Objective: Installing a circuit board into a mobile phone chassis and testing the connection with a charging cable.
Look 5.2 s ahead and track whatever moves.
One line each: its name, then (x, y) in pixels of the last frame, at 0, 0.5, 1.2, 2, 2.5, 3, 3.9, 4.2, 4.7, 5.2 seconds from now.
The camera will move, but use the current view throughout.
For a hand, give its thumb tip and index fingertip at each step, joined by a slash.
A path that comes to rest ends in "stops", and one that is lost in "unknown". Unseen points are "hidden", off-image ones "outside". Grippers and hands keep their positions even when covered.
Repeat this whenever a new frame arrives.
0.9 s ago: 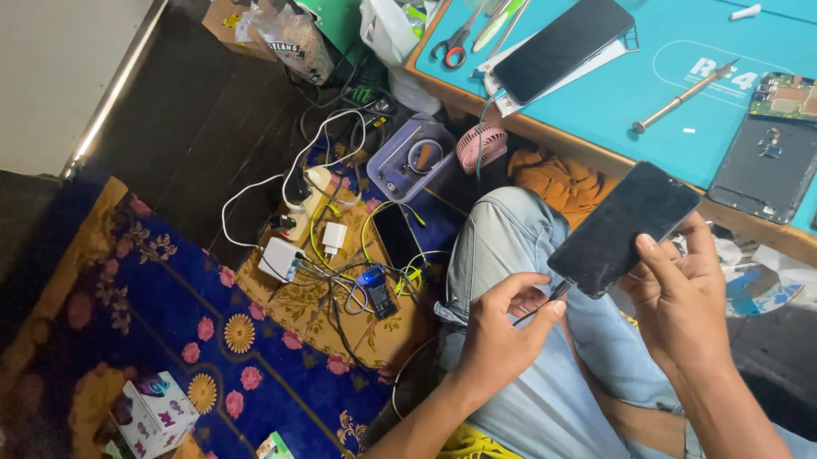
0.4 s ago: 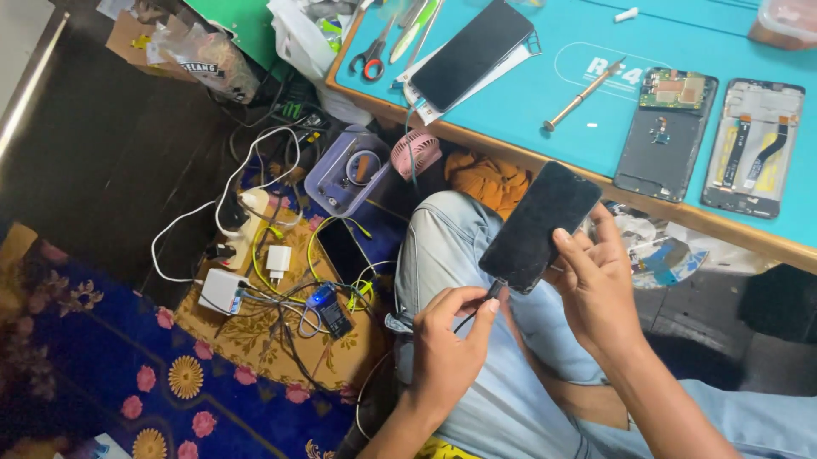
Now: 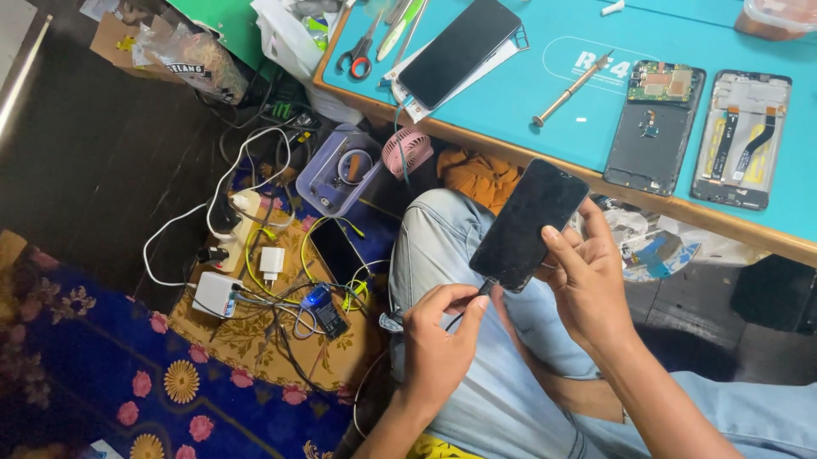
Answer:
left hand: (481, 299)/(478, 293) (479, 301)/(479, 303) (474, 306)/(479, 307) (477, 304)/(484, 311) (478, 306)/(486, 310) (477, 306)/(484, 312) (476, 307)/(483, 314) stops
right hand: (545, 229)/(556, 195) (545, 230)/(557, 196) (546, 232)/(561, 211) (549, 234)/(569, 200) (549, 234)/(565, 199) (548, 233)/(561, 204) (550, 235)/(573, 215) (551, 236)/(577, 221) (547, 235)/(569, 213) (548, 234)/(569, 220)

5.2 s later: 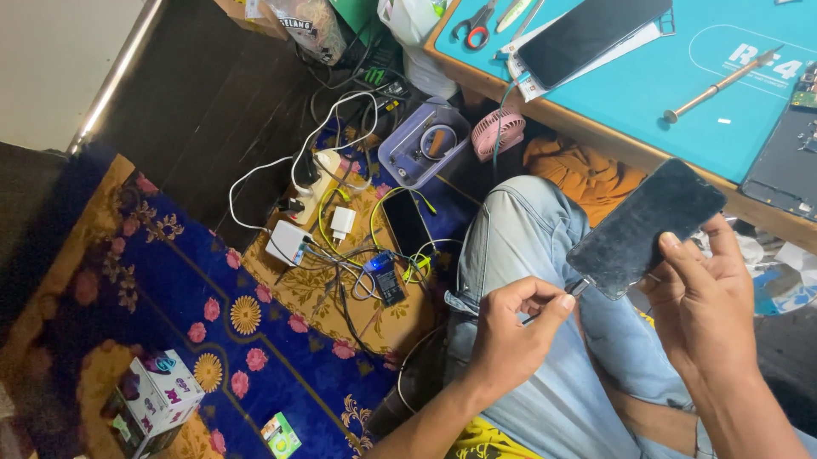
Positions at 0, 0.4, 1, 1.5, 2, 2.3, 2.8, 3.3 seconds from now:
black smartphone with worn screen: (646, 228) (644, 229) (642, 228) (643, 229) (643, 230) (643, 230) (646, 229) (757, 206)
dark charging cable: (531, 319) (531, 319) (533, 317) (533, 319) (533, 319) (533, 320) (534, 320) (432, 330)
left hand: (568, 299)/(568, 309) (567, 299)/(567, 309) (572, 295)/(574, 304) (572, 295)/(574, 304) (573, 296)/(574, 302) (574, 296)/(573, 303) (574, 296)/(574, 305) (460, 322)/(461, 332)
right hand: (663, 237)/(690, 226) (661, 239)/(700, 214) (659, 238)/(683, 217) (659, 236)/(681, 219) (659, 237)/(682, 223) (659, 238)/(680, 223) (663, 239)/(697, 215) (777, 222)/(777, 229)

